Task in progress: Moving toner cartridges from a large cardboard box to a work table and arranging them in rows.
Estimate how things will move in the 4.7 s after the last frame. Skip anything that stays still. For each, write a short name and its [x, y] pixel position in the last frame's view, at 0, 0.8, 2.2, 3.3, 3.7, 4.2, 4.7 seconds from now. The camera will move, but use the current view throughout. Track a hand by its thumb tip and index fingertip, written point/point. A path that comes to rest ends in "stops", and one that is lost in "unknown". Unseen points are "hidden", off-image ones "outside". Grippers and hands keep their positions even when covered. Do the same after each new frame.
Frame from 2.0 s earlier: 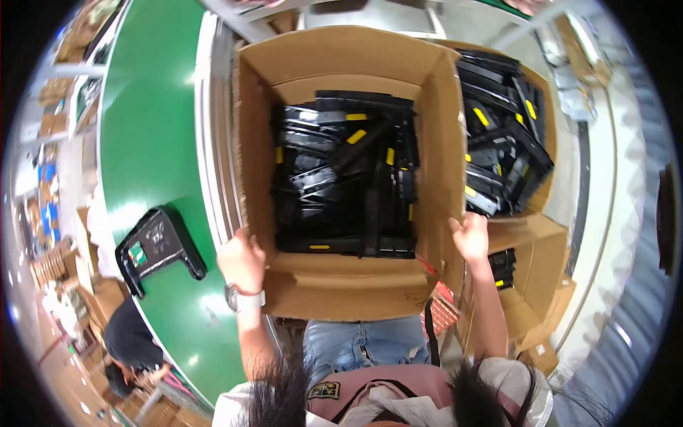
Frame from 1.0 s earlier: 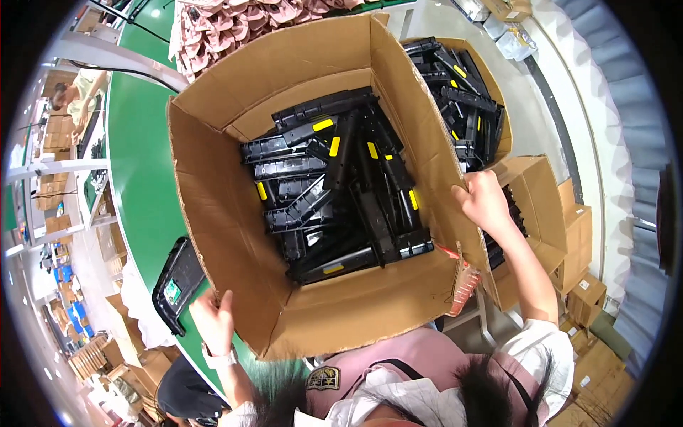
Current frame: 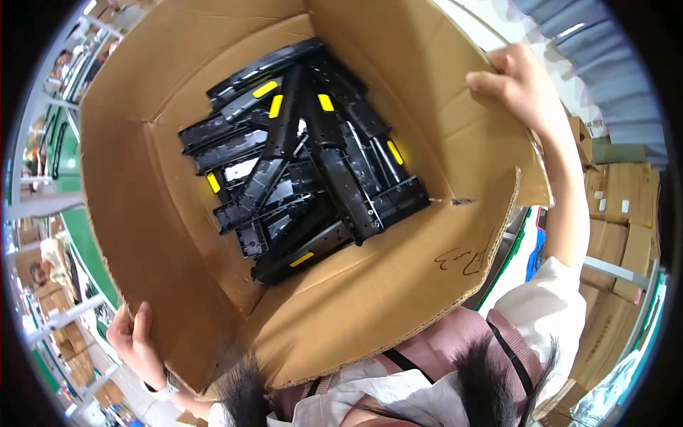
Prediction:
large open cardboard box: [309, 181] [311, 162] [315, 154] stops
stack of black toner cartridges: [285, 112] [285, 112] [381, 103] [348, 94] [333, 83] [292, 80] [304, 97]
black toner cartridge with yellow label: [322, 115] [322, 115] [405, 107] [363, 89] [388, 58] [387, 74] [381, 90]
left hand: [139, 302]/[140, 316] [193, 181]/[186, 173] [380, 127]/[359, 113] [346, 109]/[355, 112] [334, 105]/[337, 99] [303, 97]/[296, 92] [307, 118]/[303, 110]
right hand: [479, 79]/[500, 85] [461, 193]/[470, 198] [390, 130]/[423, 128] [361, 119]/[385, 119] [401, 112]/[410, 92] [400, 108]/[419, 106] [408, 122]/[416, 126]

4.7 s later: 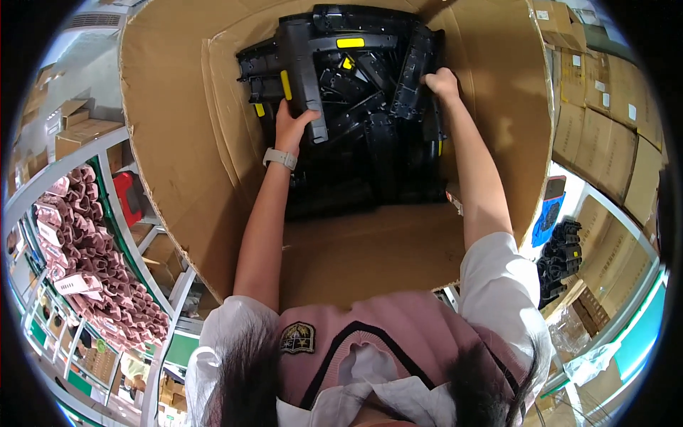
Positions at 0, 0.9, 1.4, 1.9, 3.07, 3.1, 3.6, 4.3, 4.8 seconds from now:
stack of black toner cartridges: [301, 83] [348, 104] [314, 105] [304, 101] [249, 106] [245, 106] [262, 92] [259, 103] [272, 102]
left hand: [317, 112]/[304, 98] [347, 151]/[333, 130] [307, 144]/[294, 123] [295, 149]/[282, 129] [270, 133]/[253, 123] [268, 132]/[251, 123] [260, 113]/[235, 91] [264, 127]/[241, 102] [270, 138]/[249, 111]
right hand: [424, 79]/[431, 80] [388, 165]/[403, 136] [368, 172]/[378, 140] [410, 156]/[399, 123] [392, 123]/[382, 96] [393, 114]/[382, 88] [304, 183]/[279, 160] [318, 172]/[300, 142] [320, 135]/[308, 113]

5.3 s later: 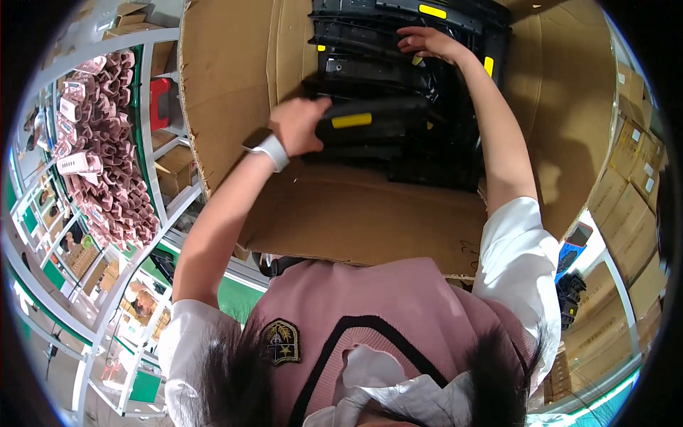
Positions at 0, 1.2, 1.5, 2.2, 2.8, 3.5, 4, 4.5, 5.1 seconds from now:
stack of black toner cartridges: [371, 121] [360, 139] [360, 126] [361, 134] [360, 143] [376, 70] [369, 282] [437, 317] [515, 329]
left hand: [318, 140]/[324, 110] [371, 161]/[365, 170] [359, 144]/[352, 156] [345, 135]/[342, 148] [337, 128]/[348, 132] [374, 28]/outside [347, 394]/[386, 306] [442, 368]/[470, 328] [516, 359]/[532, 333]
right hand: [402, 42]/[394, 31] [360, 75]/[351, 69] [349, 100]/[348, 78] [339, 110]/[341, 99] [353, 118]/[345, 103] [422, 49]/outside [383, 396]/[515, 319] [428, 357]/[476, 326] [506, 352]/[525, 332]

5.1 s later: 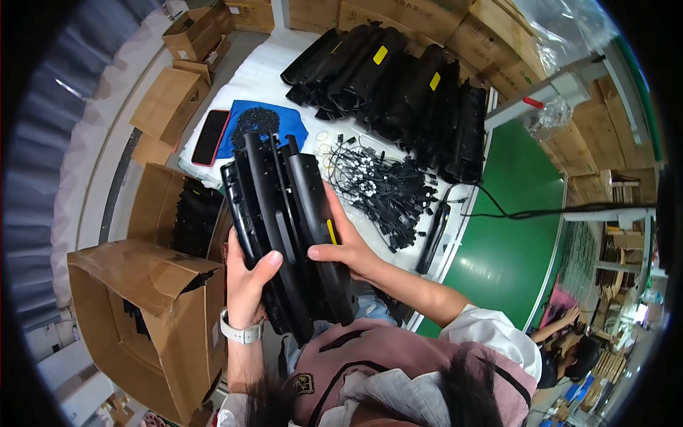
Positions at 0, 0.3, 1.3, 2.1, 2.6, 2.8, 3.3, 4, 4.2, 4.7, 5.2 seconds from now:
stack of black toner cartridges: [286, 235] [294, 203] [292, 51] [286, 56] [278, 51] [278, 51] [278, 51] [278, 51] [278, 51] [278, 51] hidden
left hand: [276, 253]/[252, 215] [283, 202]/[261, 178] [285, 21]/[287, 31] [281, 34]/[278, 42] [188, 106]/[191, 109] [158, 208]/[161, 207] [181, 379]/[169, 382] [160, 321]/[160, 320] [172, 310]/[174, 312] [173, 322]/[178, 326] [168, 328]/[177, 328]
right hand: [308, 255]/[322, 181] [315, 214]/[324, 156] [295, 31]/[332, 37] [287, 57]/[306, 38] [270, 153]/[261, 126] [301, 211]/[291, 186] [309, 280]/[295, 264] [134, 315]/[130, 308] [169, 299]/[158, 285] [148, 295]/[143, 286] [127, 303]/[125, 297]

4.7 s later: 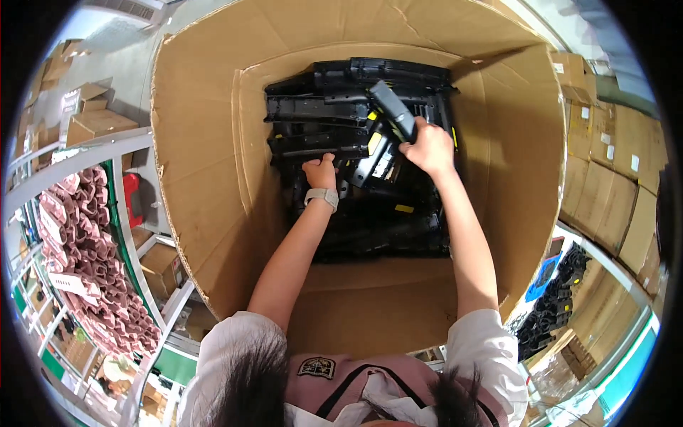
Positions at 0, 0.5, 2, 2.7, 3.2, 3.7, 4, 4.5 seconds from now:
stack of black toner cartridges: [318, 128] [314, 128] [314, 122] [298, 116] [303, 120] [312, 118] [310, 115] [305, 115]
left hand: [326, 152]/[317, 157] [313, 146]/[308, 152] [297, 142]/[312, 132] [282, 148]/[306, 133] [292, 137]/[308, 129] [299, 130]/[312, 125] [299, 130]/[312, 124] [283, 139]/[307, 128]
right hand: [407, 144]/[415, 127] [418, 130]/[416, 110] [381, 88]/[381, 77] [293, 108]/[297, 94] [334, 92]/[328, 85] [408, 115]/[390, 81] [452, 106]/[440, 69] [363, 122]/[357, 93]

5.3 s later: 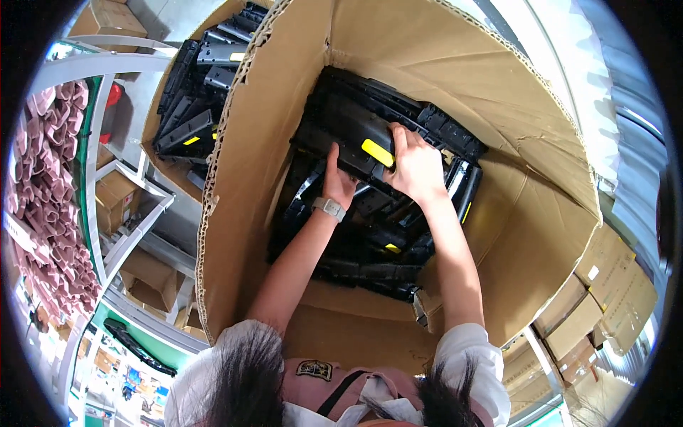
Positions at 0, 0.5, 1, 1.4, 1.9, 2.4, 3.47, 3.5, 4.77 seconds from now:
stack of black toner cartridges: [354, 130] [355, 130] [357, 133] [362, 151] [377, 169] [495, 353] [467, 389] [472, 387] [500, 354]
left hand: [331, 144]/[350, 140] [327, 146]/[345, 141] [344, 149]/[347, 144] [347, 165]/[348, 153] [365, 168]/[371, 160] [519, 351]/[513, 324] [472, 390]/[470, 386] [479, 389]/[477, 384] [507, 351]/[520, 337]
right hand: [394, 167]/[394, 124] [378, 104]/[391, 91] [369, 123]/[386, 96] [377, 148]/[375, 105] [405, 197]/[430, 136] [475, 376]/[522, 346] [456, 396]/[463, 387] [462, 394]/[469, 386] [487, 368]/[492, 367]

